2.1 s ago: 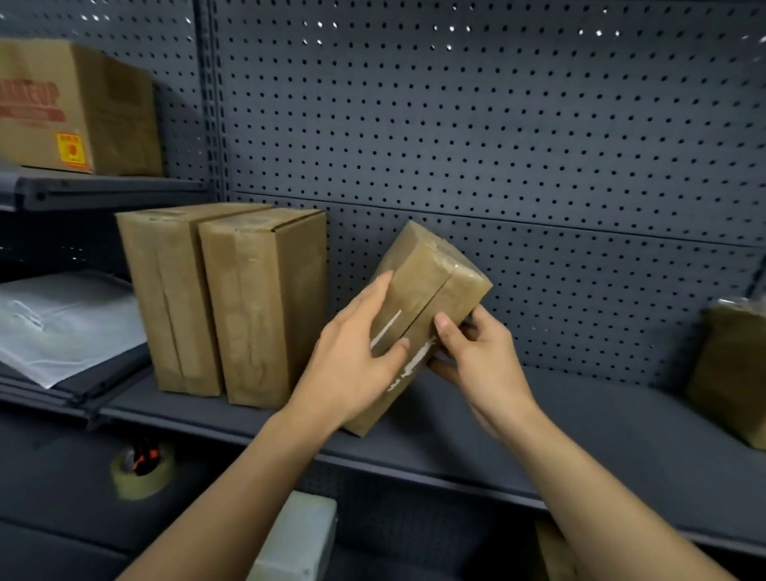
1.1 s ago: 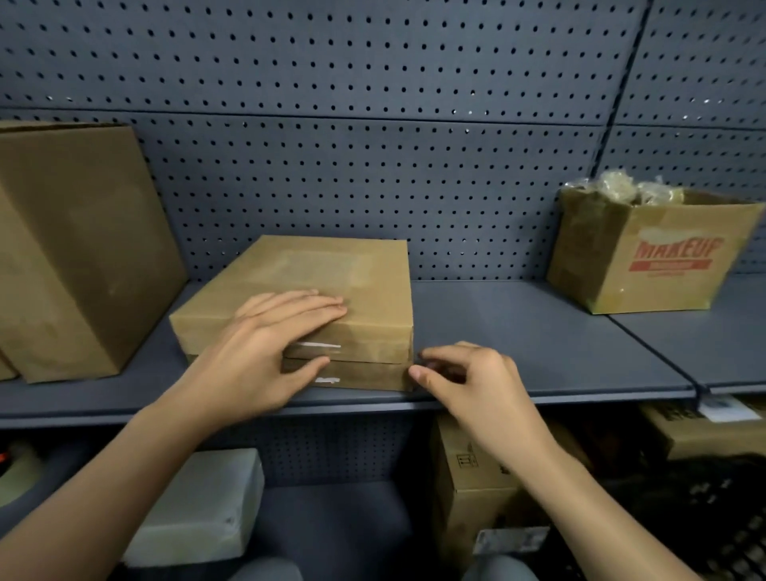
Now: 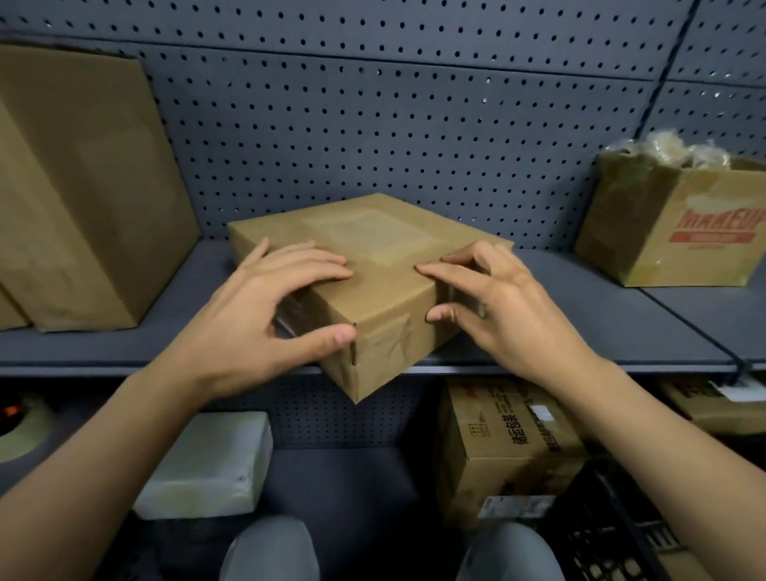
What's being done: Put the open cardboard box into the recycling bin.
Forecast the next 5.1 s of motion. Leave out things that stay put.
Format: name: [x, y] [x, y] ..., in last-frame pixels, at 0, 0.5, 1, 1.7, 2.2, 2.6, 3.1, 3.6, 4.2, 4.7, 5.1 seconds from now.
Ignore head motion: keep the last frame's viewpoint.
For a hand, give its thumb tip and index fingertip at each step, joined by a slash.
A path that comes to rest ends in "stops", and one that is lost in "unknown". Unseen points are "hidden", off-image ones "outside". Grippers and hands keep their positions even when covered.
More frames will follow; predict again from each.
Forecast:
flat brown cardboard box: [371, 278] [378, 275] [374, 267] [375, 268] stops
clear packing tape strip: hidden hidden hidden hidden hidden hidden hidden hidden hidden [314, 308] [289, 329]
left hand: [353, 325]/[355, 268] [328, 306]/[338, 243] [355, 297]/[322, 258] [339, 303]/[322, 260] [341, 297]/[321, 258] [336, 304]/[324, 259] [337, 300]/[293, 311] [338, 300]/[330, 315] [332, 305]/[329, 316] [322, 320]/[317, 340] [274, 341]/[268, 349]
right hand: [430, 311]/[421, 265] [396, 300]/[380, 247] [372, 294]/[363, 240] [373, 293]/[366, 243] [372, 293]/[367, 242] [372, 293]/[367, 241] [372, 293]/[365, 240] [370, 291]/[365, 240] [370, 291]/[366, 238] [372, 291]/[365, 240] [376, 291]/[364, 245]

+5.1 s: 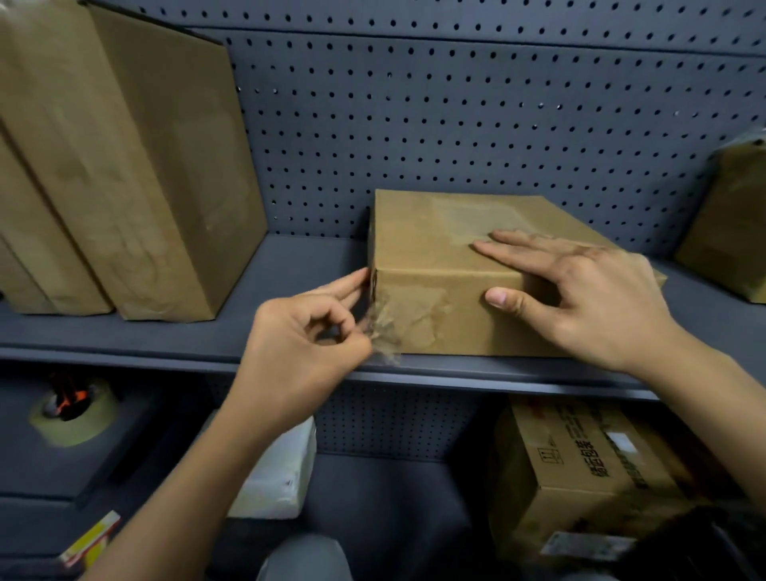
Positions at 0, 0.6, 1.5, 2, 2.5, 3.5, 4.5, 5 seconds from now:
flat brown cardboard box: [491, 266] [480, 267] [483, 273] [492, 272] [515, 264] [517, 263] [536, 273] [542, 277]
clear packing tape strip: [381, 329] [392, 320] [381, 332] [398, 319] [416, 339] [385, 317] [449, 325] [456, 328]
left hand: [362, 342]/[360, 351] [437, 339]/[378, 311] [351, 345]/[338, 354] [368, 331]/[362, 323] [385, 339]/[423, 311] [346, 307]/[393, 301] [443, 308]/[458, 314] [445, 328]/[460, 321]
right hand: [491, 291]/[466, 239] [489, 289]/[471, 238] [539, 288]/[510, 244] [547, 286]/[514, 242] [434, 358]/[463, 266] [439, 357]/[466, 272] [501, 337]/[525, 295] [534, 352]/[548, 301]

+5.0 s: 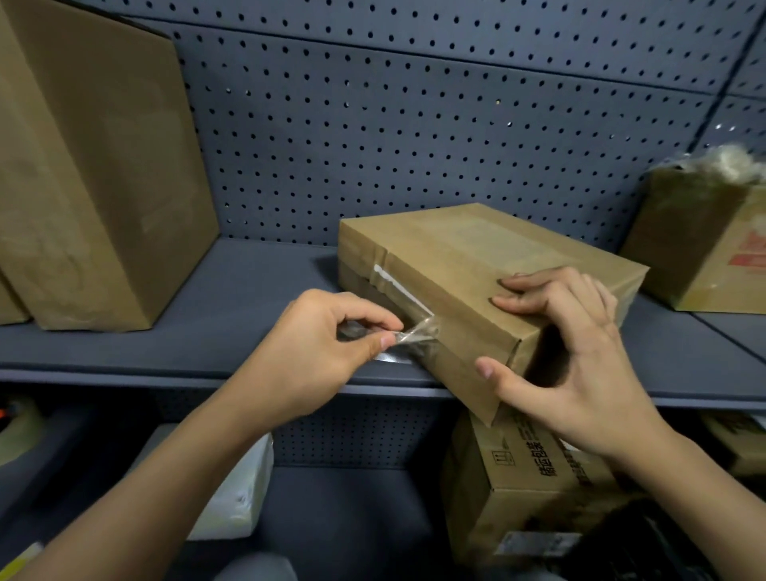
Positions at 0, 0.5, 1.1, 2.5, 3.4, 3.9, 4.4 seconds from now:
flat brown cardboard box: [485, 287] [496, 297] [501, 297] [497, 292] [499, 293] stops
clear packing tape strip: [405, 337] [362, 303] [355, 302] [340, 303] [346, 300] [329, 292] [360, 315]
left hand: [394, 336]/[408, 330] [302, 289]/[321, 298] [314, 261]/[345, 291] [281, 285]/[316, 296] [354, 254]/[358, 328] [344, 275]/[341, 270] [360, 288]/[382, 291]
right hand: [476, 360]/[491, 311] [536, 366]/[537, 316] [556, 369]/[557, 315] [543, 336]/[508, 268] [551, 343]/[515, 277] [560, 340]/[525, 271] [558, 338]/[528, 271]

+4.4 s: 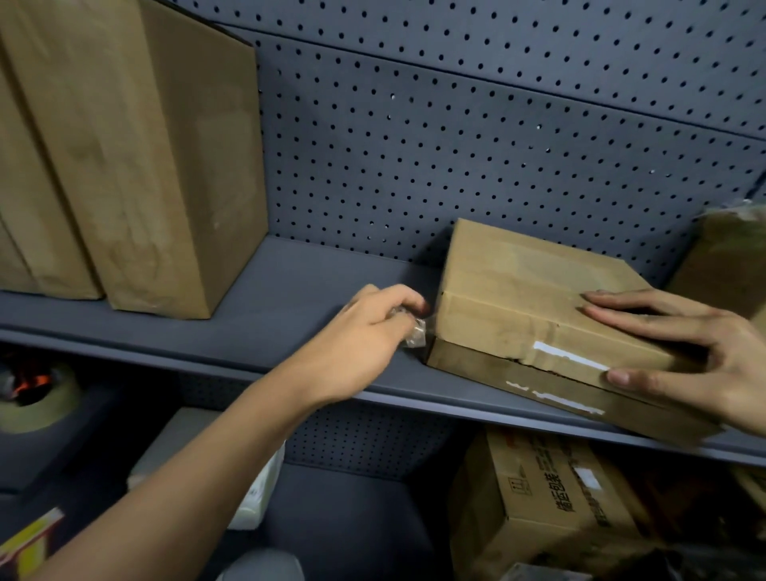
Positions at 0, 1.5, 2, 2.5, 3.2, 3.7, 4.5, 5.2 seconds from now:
flat brown cardboard box: [557, 323] [541, 308] [542, 313] [518, 313] [524, 309] [551, 321] [600, 337] [563, 332]
clear packing tape strip: [412, 329] [399, 341] [370, 309] [363, 287] [381, 272] [463, 265] hidden hidden
left hand: [415, 303]/[436, 308] [404, 327]/[406, 337] [344, 297]/[347, 308] [337, 263]/[347, 272] [402, 274]/[402, 238] [493, 284]/[502, 275] [606, 322]/[549, 325] [618, 313]/[537, 313]
right hand: [613, 376]/[584, 305] [458, 356]/[435, 281] [525, 388]/[493, 309] [550, 391]/[529, 363] [665, 373]/[618, 332] [679, 361]/[648, 327] [631, 443]/[638, 375] [647, 423]/[688, 432]

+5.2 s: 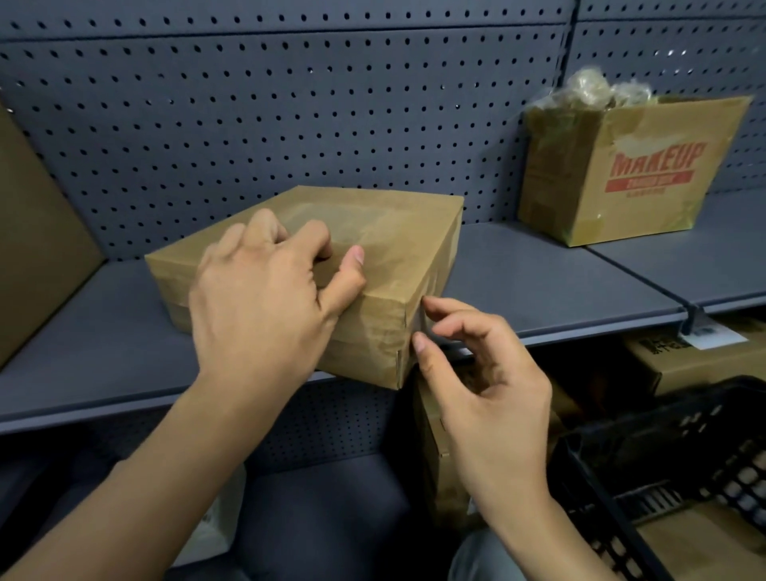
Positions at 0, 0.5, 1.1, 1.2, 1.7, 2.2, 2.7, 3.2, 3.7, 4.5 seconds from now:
flat brown cardboard box: [329, 273] [331, 272] [327, 273] [329, 274] [327, 273] [323, 274] [320, 276] [315, 273] [289, 277] [295, 275]
clear packing tape strip: hidden hidden hidden hidden [422, 333] [407, 345] [383, 377] [401, 364] [463, 333] [421, 349]
left hand: [354, 238]/[315, 261] [355, 238]/[316, 261] [357, 237]/[321, 260] [359, 236]/[322, 259] [359, 237]/[323, 259] [359, 237]/[323, 258] [366, 242]/[326, 263] [379, 243]/[335, 261] [375, 266]/[342, 250] [385, 248]/[342, 238]
right hand: [421, 336]/[437, 333] [438, 318]/[434, 314] [450, 324]/[446, 321] [449, 341]/[441, 331] [425, 349]/[445, 295] [420, 361]/[423, 372] [388, 416]/[391, 424] [423, 380]/[426, 382] [477, 299]/[476, 318] [418, 358]/[437, 366]

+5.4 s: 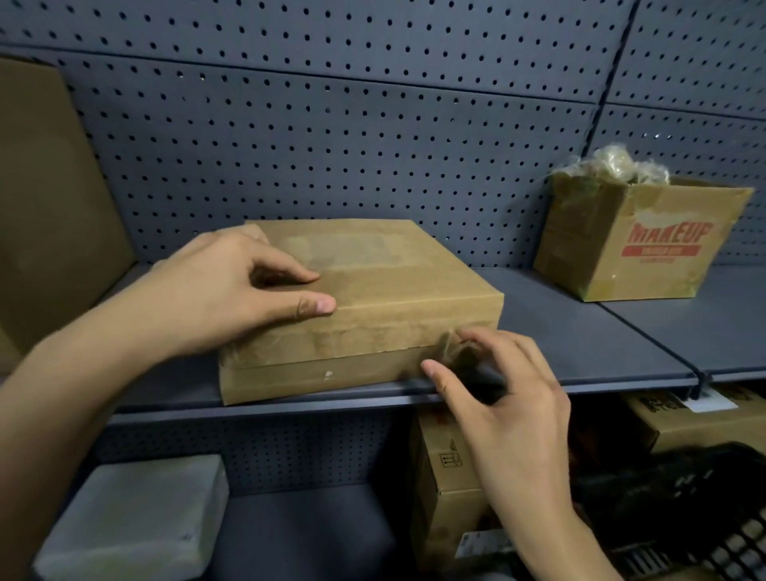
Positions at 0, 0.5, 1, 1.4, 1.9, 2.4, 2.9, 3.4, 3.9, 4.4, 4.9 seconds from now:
flat brown cardboard box: [353, 305] [361, 305] [364, 304] [386, 303] [386, 303] [382, 309] [378, 306] [359, 309] [355, 312] [348, 312] [297, 315]
clear packing tape strip: hidden hidden hidden [316, 263] [335, 264] [332, 267] [335, 266] hidden hidden hidden hidden
clear packing tape strip: [455, 350] [451, 354] [464, 349] [485, 341] [474, 341] [411, 437] [413, 380] [426, 407] [426, 422] [405, 399] [440, 370]
left hand: [345, 300]/[332, 279] [363, 299]/[341, 280] [380, 282]/[345, 267] [362, 259]/[363, 259] [390, 284]/[392, 276] [388, 282]/[390, 280] [390, 277]/[386, 278] [383, 269]/[375, 279] [378, 266]/[373, 280] [374, 268]/[369, 281] [382, 257]/[359, 283]
right hand: [427, 366]/[448, 337] [453, 361]/[457, 349] [444, 353]/[476, 303] [429, 341]/[467, 294] [478, 347]/[468, 336] [465, 443]/[447, 466] [446, 354]/[455, 349] [437, 394]/[456, 388] [433, 416]/[437, 358] [399, 402]/[404, 329] [450, 359]/[463, 359]

